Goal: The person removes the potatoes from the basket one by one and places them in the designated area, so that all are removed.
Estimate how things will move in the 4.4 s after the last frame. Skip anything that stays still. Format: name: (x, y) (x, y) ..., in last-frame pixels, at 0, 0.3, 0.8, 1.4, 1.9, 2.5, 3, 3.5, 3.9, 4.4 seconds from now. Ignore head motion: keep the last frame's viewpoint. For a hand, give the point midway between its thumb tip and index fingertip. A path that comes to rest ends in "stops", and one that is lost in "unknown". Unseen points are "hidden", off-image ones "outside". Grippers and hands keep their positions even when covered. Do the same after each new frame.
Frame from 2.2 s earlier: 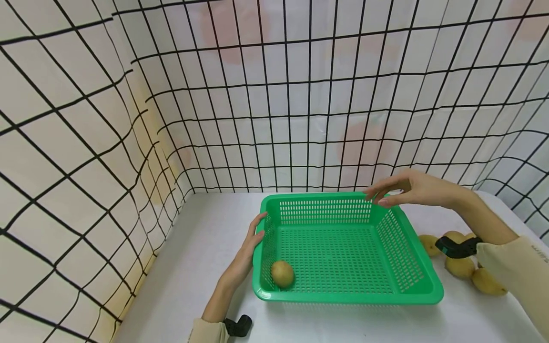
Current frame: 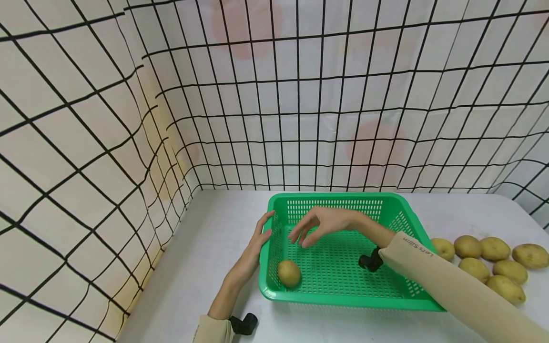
small round yellow potato: (289, 273) (289, 273) (289, 273) (289, 274) (289, 274) (288, 274) (290, 269) (289, 270) (290, 270) (294, 263)
right hand: (300, 241) (295, 250) (293, 262) (291, 265) (291, 266) (291, 266) (291, 262) (291, 263) (292, 263) (295, 257)

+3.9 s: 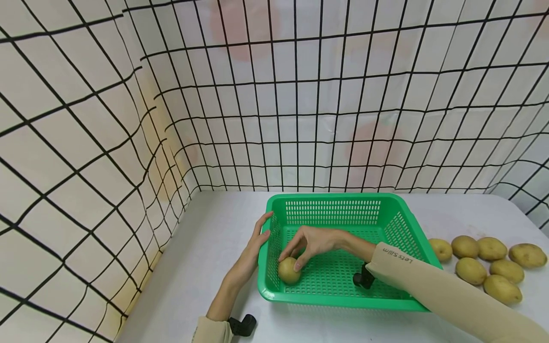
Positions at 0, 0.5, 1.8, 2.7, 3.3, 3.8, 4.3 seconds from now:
small round yellow potato: (289, 271) (293, 264) (298, 242) (319, 209) (354, 190) (407, 189) (470, 214)
right hand: (291, 264) (294, 258) (301, 236) (323, 204) (360, 184) (416, 183) (475, 201)

